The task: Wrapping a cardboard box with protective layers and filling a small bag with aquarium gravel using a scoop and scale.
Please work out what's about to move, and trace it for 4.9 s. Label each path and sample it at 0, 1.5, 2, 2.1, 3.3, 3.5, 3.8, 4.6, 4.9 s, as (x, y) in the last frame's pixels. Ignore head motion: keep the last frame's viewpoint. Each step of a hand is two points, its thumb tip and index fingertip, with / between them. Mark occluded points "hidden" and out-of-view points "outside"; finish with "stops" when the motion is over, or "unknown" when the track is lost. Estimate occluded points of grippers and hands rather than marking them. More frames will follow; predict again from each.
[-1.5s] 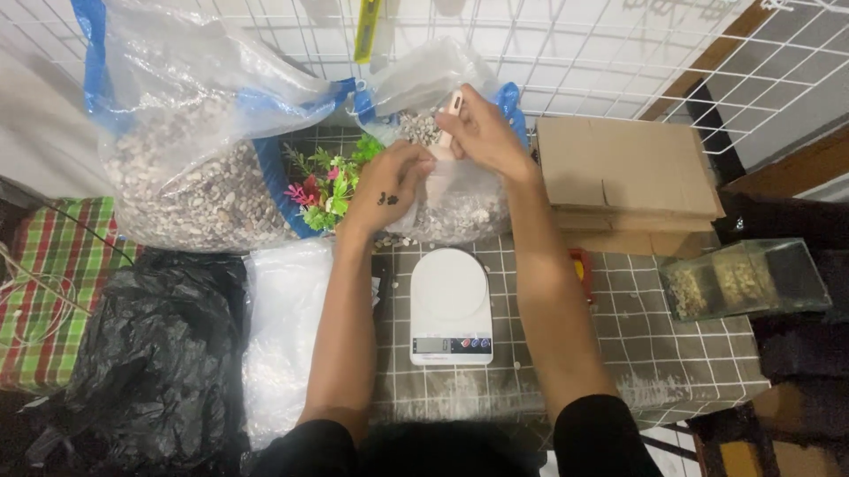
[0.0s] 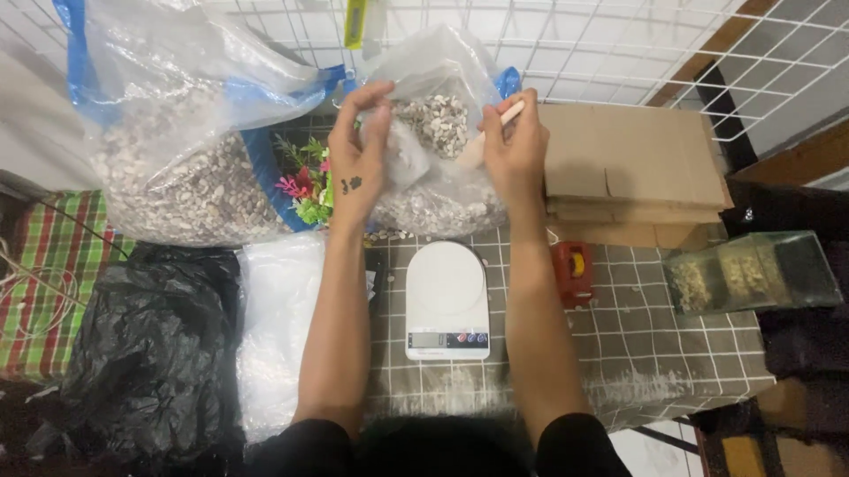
pale pink plastic scoop: (483, 140) (441, 124) (476, 107) (488, 115) (484, 140) (485, 139) (472, 138) (502, 108) (450, 121)
small clear plastic bag: (402, 152) (415, 153) (401, 136) (402, 135) (396, 139) (392, 139) (398, 141) (418, 140) (418, 150)
left hand: (383, 110)/(392, 90) (398, 144)/(404, 100) (387, 138)/(390, 95) (388, 138)/(389, 94) (380, 150)/(384, 109) (371, 150)/(380, 105) (385, 153)/(390, 107) (408, 147)/(414, 106) (404, 142)/(408, 102)
right hand: (488, 106)/(499, 114) (450, 115)/(456, 113) (490, 100)/(495, 96) (505, 99)/(513, 100) (491, 115)/(499, 115) (508, 113)/(513, 111) (496, 119)/(503, 117) (551, 93)/(552, 97) (466, 118)/(469, 109)

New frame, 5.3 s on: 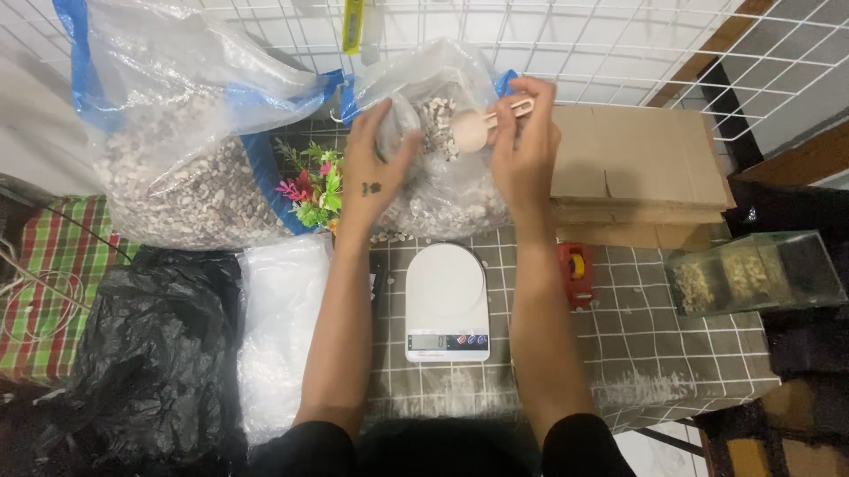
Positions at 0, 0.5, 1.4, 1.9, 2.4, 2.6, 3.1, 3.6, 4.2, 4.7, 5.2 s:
pale pink plastic scoop: (483, 125) (467, 149) (482, 129) (478, 132) (497, 122) (510, 115) (444, 127) (479, 135) (475, 139) (484, 126) (479, 111)
small clear plastic bag: (399, 136) (416, 127) (412, 131) (411, 142) (416, 144) (421, 141) (411, 152) (403, 140) (394, 138) (398, 140) (411, 142)
left hand: (419, 133)/(391, 98) (430, 158)/(436, 152) (413, 146)/(424, 131) (390, 139)/(409, 123) (428, 166)/(414, 128) (418, 154)/(416, 117) (391, 145)/(400, 112) (392, 142)/(392, 110) (372, 138)/(378, 109) (379, 139)/(386, 109) (395, 135)/(405, 110)
right hand: (507, 104)/(511, 90) (475, 120)/(478, 102) (495, 109)/(494, 100) (510, 115)/(514, 102) (541, 110)/(554, 100) (563, 95)/(571, 86) (457, 119)/(460, 106) (502, 105)/(505, 101) (502, 109)/(504, 110) (529, 112)/(536, 109) (529, 94)/(535, 85)

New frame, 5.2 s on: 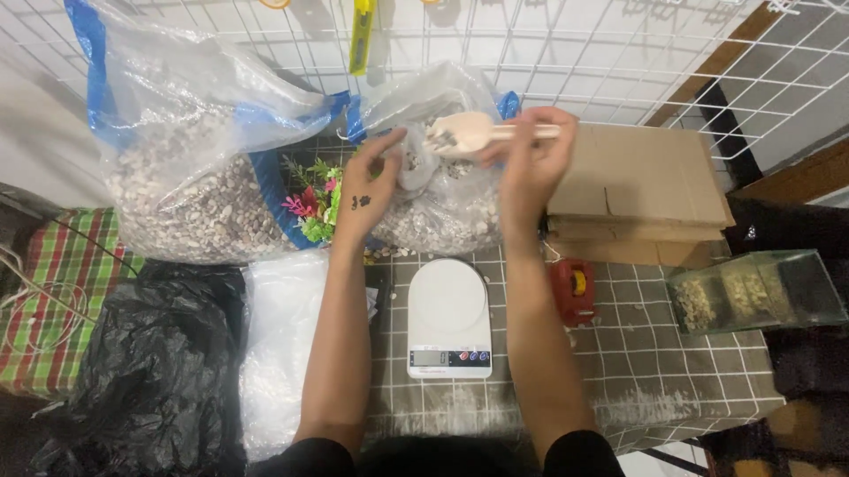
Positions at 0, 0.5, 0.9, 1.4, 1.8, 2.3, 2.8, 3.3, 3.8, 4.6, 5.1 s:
pale pink plastic scoop: (480, 133) (474, 124) (441, 136) (468, 159) (492, 142) (503, 126) (458, 139) (468, 127) (475, 160) (496, 138) (489, 126)
small clear plastic bag: (414, 162) (402, 158) (393, 164) (394, 163) (402, 162) (423, 156) (422, 163) (405, 158) (399, 160) (420, 156) (426, 159)
left hand: (398, 154)/(408, 130) (378, 155)/(388, 129) (366, 160)/(379, 132) (369, 154)/(379, 129) (388, 167)/(400, 130) (411, 159)/(413, 123) (407, 161)/(413, 127) (383, 161)/(393, 125) (362, 152)/(386, 144) (410, 164)/(423, 126) (401, 156)/(421, 130)
right hand: (529, 117)/(535, 109) (508, 120)/(515, 104) (472, 132)/(469, 128) (498, 135)/(495, 132) (541, 127)/(541, 116) (562, 112)/(556, 106) (486, 129)/(483, 122) (503, 126)/(492, 122) (503, 135)/(497, 140) (546, 127)/(544, 116) (538, 115)/(533, 102)

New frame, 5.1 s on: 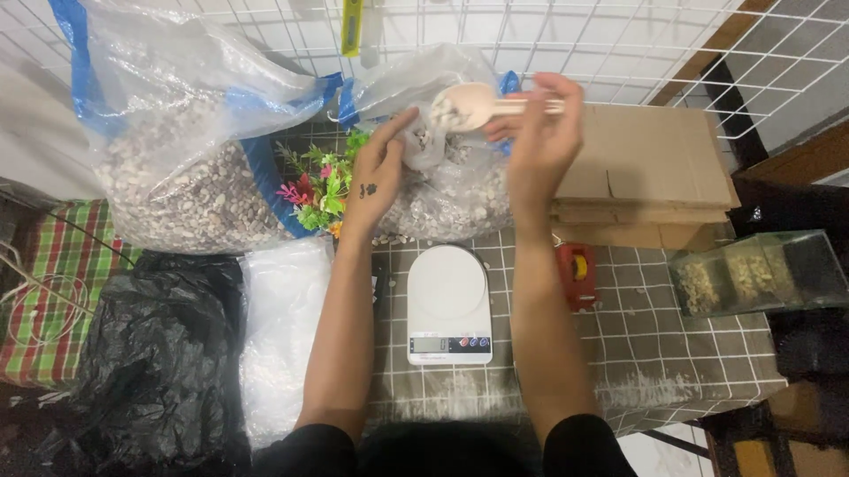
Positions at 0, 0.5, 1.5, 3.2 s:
pale pink plastic scoop: (486, 106) (470, 105) hidden (456, 240)
small clear plastic bag: (422, 143) (417, 136) (443, 168) (435, 325)
left hand: (396, 140)/(417, 112) (397, 131)/(405, 108) (416, 148)/(414, 115) (401, 215)/(409, 236)
right hand: (536, 94)/(531, 80) (497, 108)/(492, 88) (473, 135)/(471, 137) (435, 293)/(429, 284)

